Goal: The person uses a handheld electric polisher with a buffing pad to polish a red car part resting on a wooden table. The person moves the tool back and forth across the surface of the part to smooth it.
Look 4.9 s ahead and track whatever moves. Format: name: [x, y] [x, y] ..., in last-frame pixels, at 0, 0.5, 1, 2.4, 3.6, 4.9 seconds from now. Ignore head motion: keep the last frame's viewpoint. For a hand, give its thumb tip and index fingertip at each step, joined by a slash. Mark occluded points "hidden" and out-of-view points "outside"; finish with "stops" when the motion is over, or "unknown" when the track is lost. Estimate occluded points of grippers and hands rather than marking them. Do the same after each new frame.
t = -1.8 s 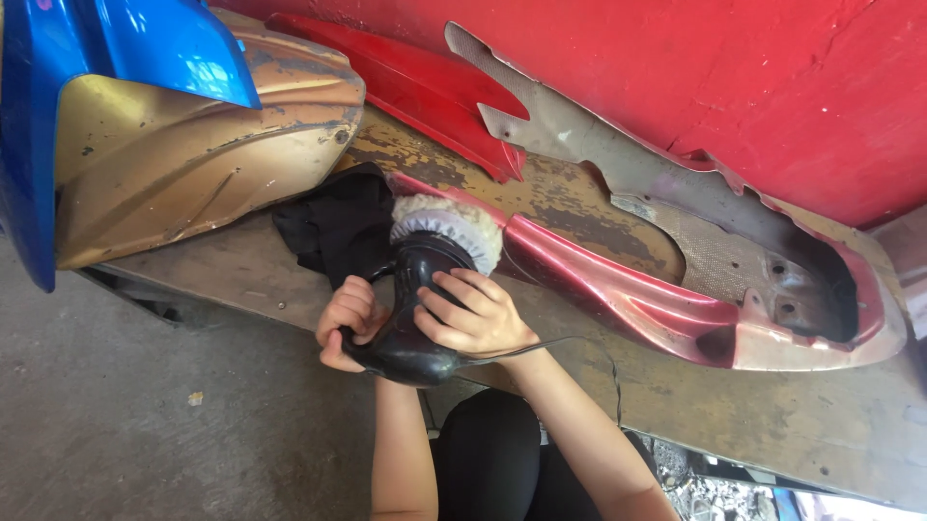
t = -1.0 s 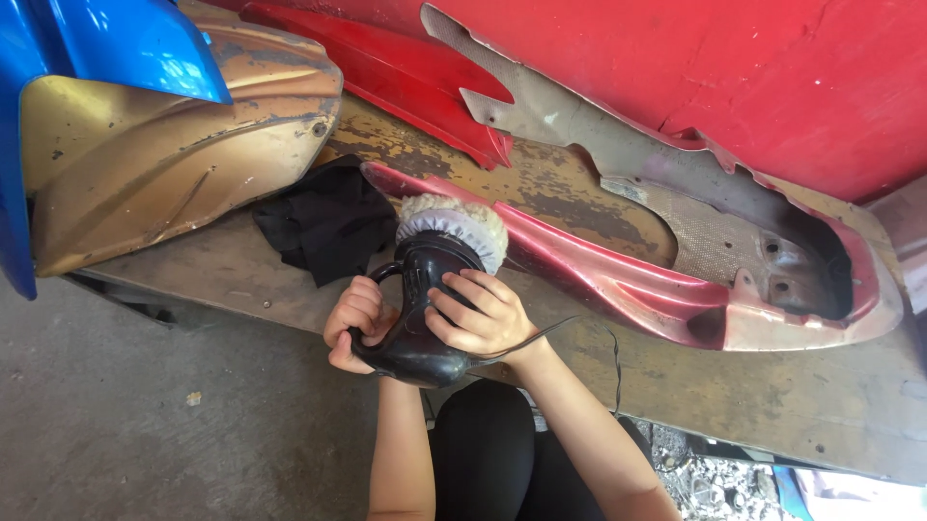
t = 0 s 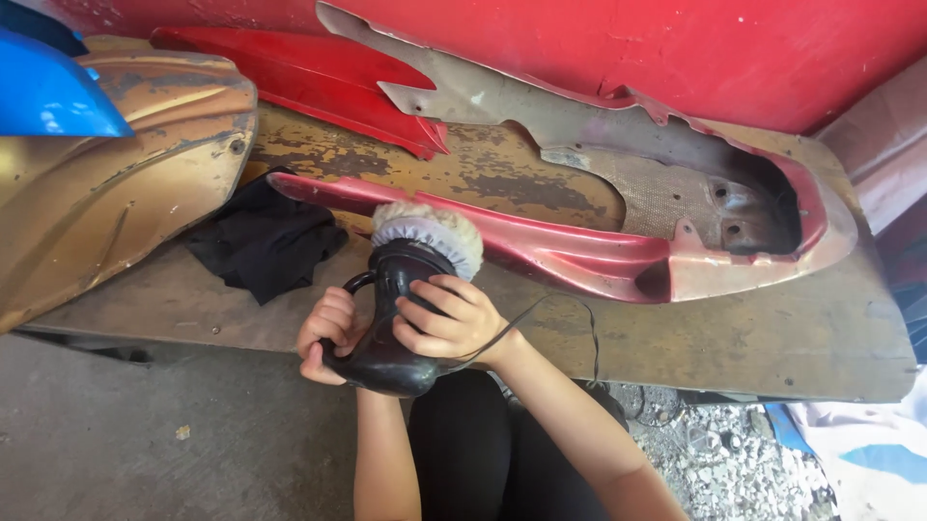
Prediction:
black electric polisher with buffing pad: [406, 304] [438, 313] [452, 320] [543, 330] [665, 331] [809, 298]
left hand: [320, 350]/[340, 343] [356, 353]/[374, 347] [372, 361]/[389, 354] [479, 357]/[481, 350] [620, 333]/[605, 339] [776, 288]/[785, 246]
right hand: [410, 318]/[400, 324] [446, 327]/[438, 334] [459, 335]/[451, 342] [547, 344]/[554, 340] [662, 342]/[687, 333] [784, 313]/[844, 287]

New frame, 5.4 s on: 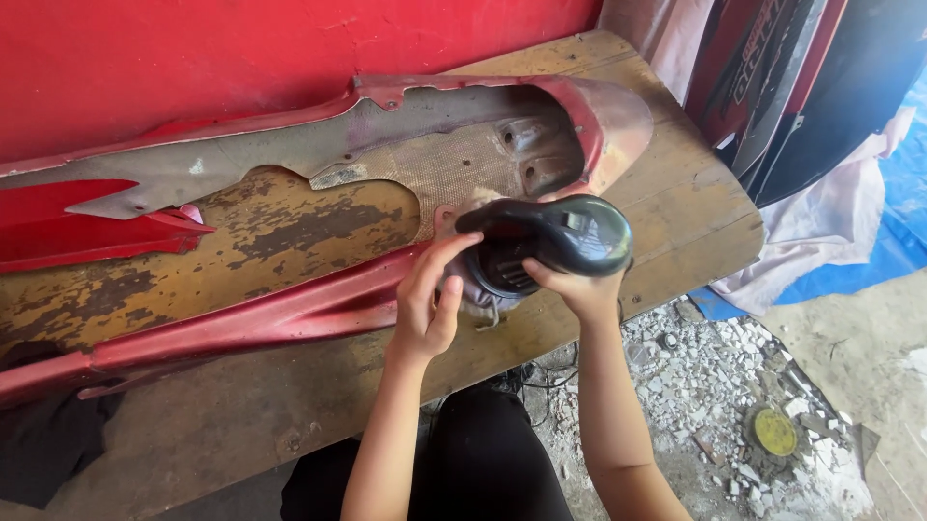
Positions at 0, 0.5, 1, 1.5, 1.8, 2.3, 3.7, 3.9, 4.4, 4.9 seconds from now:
black electric polisher with buffing pad: [533, 249] [548, 248] [572, 229] [601, 220] [604, 229] [645, 213] [650, 217] [636, 182] [670, 186] [664, 176]
long faded red U-shaped fairing: [427, 192] [427, 192] [427, 192] [427, 192] [427, 192] [423, 206] [401, 229] stops
left hand: [456, 274]/[468, 236] [512, 215]/[515, 183] [555, 185]/[537, 201] [594, 189]/[586, 184] [593, 195]/[589, 186] [542, 251]/[515, 219] [663, 172]/[632, 190] [623, 126]/[606, 155] [668, 137]/[642, 160] [651, 129]/[636, 158]
right hand: [530, 261]/[561, 215] [540, 265]/[574, 218] [565, 239]/[604, 204] [597, 235]/[639, 199] [599, 244]/[640, 203] [650, 220]/[701, 198] [632, 234]/[674, 204] [620, 204]/[667, 161] [648, 206]/[689, 164] [647, 203]/[681, 157]

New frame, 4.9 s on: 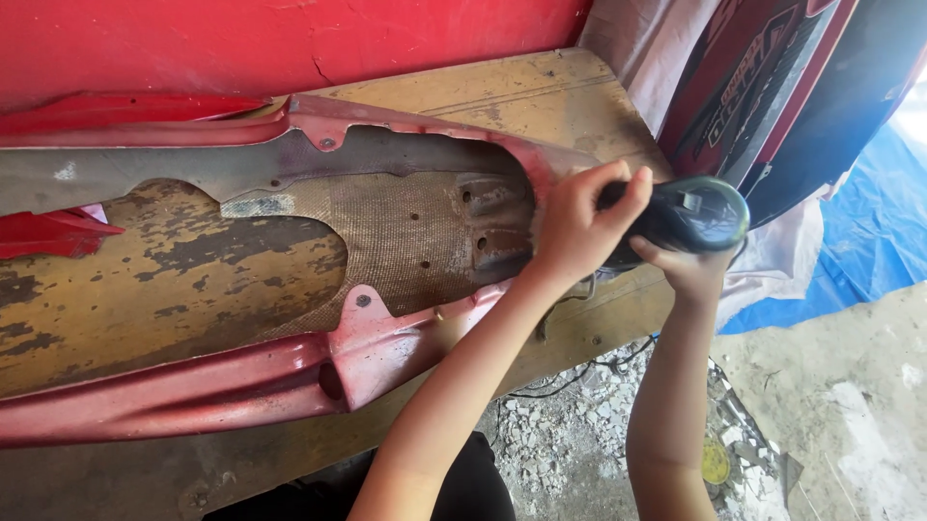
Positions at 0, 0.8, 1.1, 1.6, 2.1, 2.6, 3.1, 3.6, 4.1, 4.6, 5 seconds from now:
black electric polisher with buffing pad: [656, 220] [644, 174] [674, 174] [657, 153] [618, 116] [624, 107] [574, 111] [604, 91] [669, 117] [658, 138] [678, 134]
left hand: [651, 176]/[630, 202] [633, 120]/[613, 153] [672, 126]/[649, 144] [645, 98]/[629, 126] [599, 54]/[597, 75] [602, 51]/[591, 86] [533, 53]/[537, 84] [563, 48]/[558, 39] [635, 101]/[638, 62] [628, 103]/[627, 58] [659, 115]/[647, 63]
right hand: [633, 241]/[675, 194] [627, 193]/[666, 146] [653, 193]/[701, 145] [635, 177]/[672, 127] [610, 129]/[637, 85] [609, 129]/[631, 88] [564, 125]/[578, 80] [595, 98]/[618, 63] [664, 124]/[688, 106] [660, 142]/[696, 108] [667, 141]/[701, 125]

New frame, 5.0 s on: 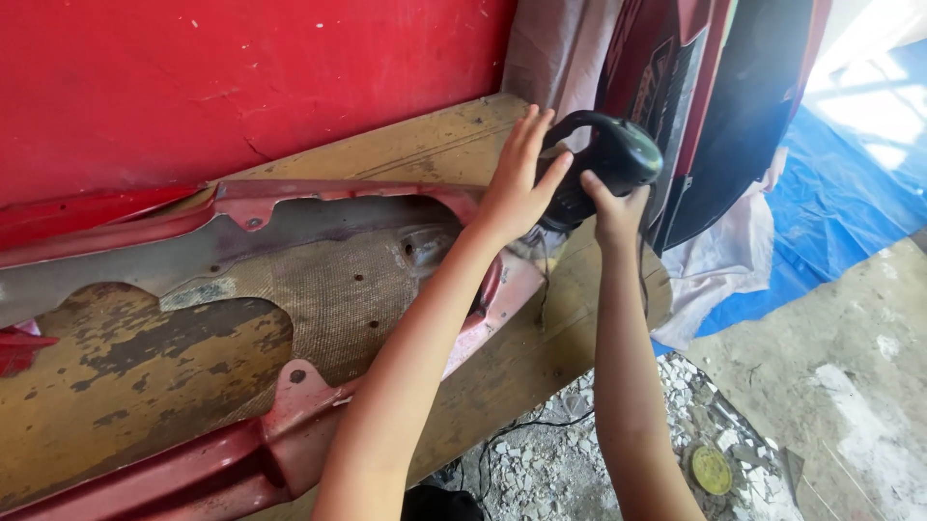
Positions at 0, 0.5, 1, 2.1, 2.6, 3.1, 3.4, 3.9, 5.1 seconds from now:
black electric polisher with buffing pad: [594, 169] [637, 208] [626, 227] [617, 268] [587, 305] [554, 291] [535, 317] [454, 277] [399, 263]
left hand: [568, 158]/[547, 110] [667, 173]/[625, 182] [654, 193]/[614, 213] [641, 259]/[607, 264] [595, 313]/[564, 310] [541, 278]/[527, 283] [521, 302]/[529, 293] [399, 243]/[403, 276] [347, 240]/[346, 282]
right hand: [589, 174]/[619, 154] [619, 218]/[653, 179] [608, 241]/[643, 198] [602, 275]/[635, 231] [571, 309]/[617, 252] [545, 292]/[578, 242] [527, 331]/[562, 267] [448, 296]/[453, 243] [398, 289]/[393, 233]

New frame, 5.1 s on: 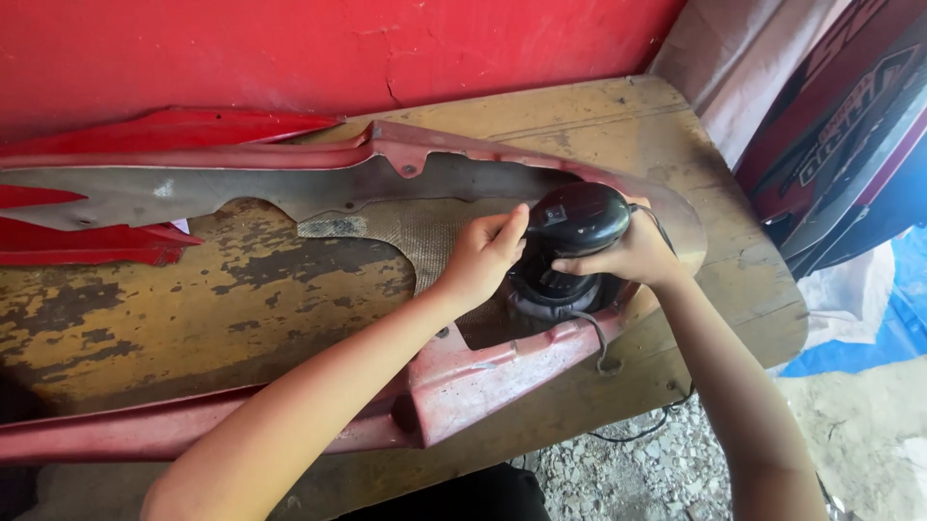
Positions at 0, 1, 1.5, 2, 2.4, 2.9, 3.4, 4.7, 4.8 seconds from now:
black electric polisher with buffing pad: [568, 243] [515, 266] [498, 244] [486, 245] [497, 265] [467, 252] [476, 219] [449, 197] [448, 195]
left hand: [521, 212]/[508, 252] [475, 231]/[467, 274] [457, 208]/[445, 249] [451, 207]/[441, 248] [463, 228]/[451, 270] [428, 215]/[417, 257] [444, 178]/[437, 217] [412, 152]/[411, 193] [413, 150]/[409, 192]
right hand: [563, 268]/[566, 213] [510, 293]/[513, 236] [493, 268]/[502, 210] [483, 268]/[492, 213] [494, 294]/[497, 236] [463, 279]/[465, 225] [474, 243]/[484, 194] [444, 215]/[460, 167] [438, 217]/[453, 171]

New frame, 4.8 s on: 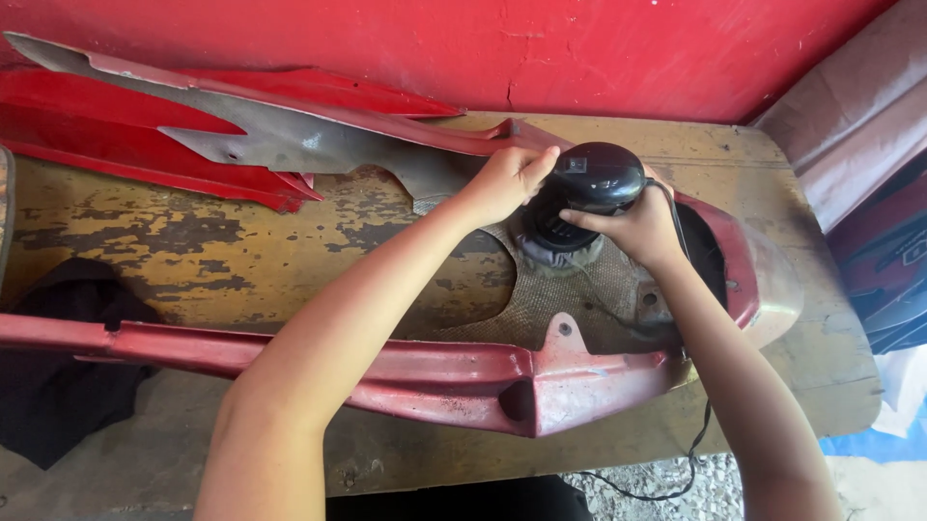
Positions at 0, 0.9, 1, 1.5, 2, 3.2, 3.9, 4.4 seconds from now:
black electric polisher with buffing pad: [579, 200] [616, 224] [623, 216] [667, 229] [689, 231] [702, 279] [683, 296] [647, 296]
left hand: [557, 151]/[534, 190] [602, 178]/[570, 208] [613, 170]/[587, 201] [645, 175]/[615, 213] [664, 171]/[644, 200] [672, 216]/[647, 251] [658, 238]/[633, 276] [620, 245]/[600, 290]
right hand: [569, 219]/[592, 179] [606, 244]/[634, 194] [618, 236]/[644, 197] [662, 245]/[692, 195] [678, 244]/[703, 208] [690, 289]/[712, 251] [672, 315]/[689, 275] [636, 323]/[648, 277]

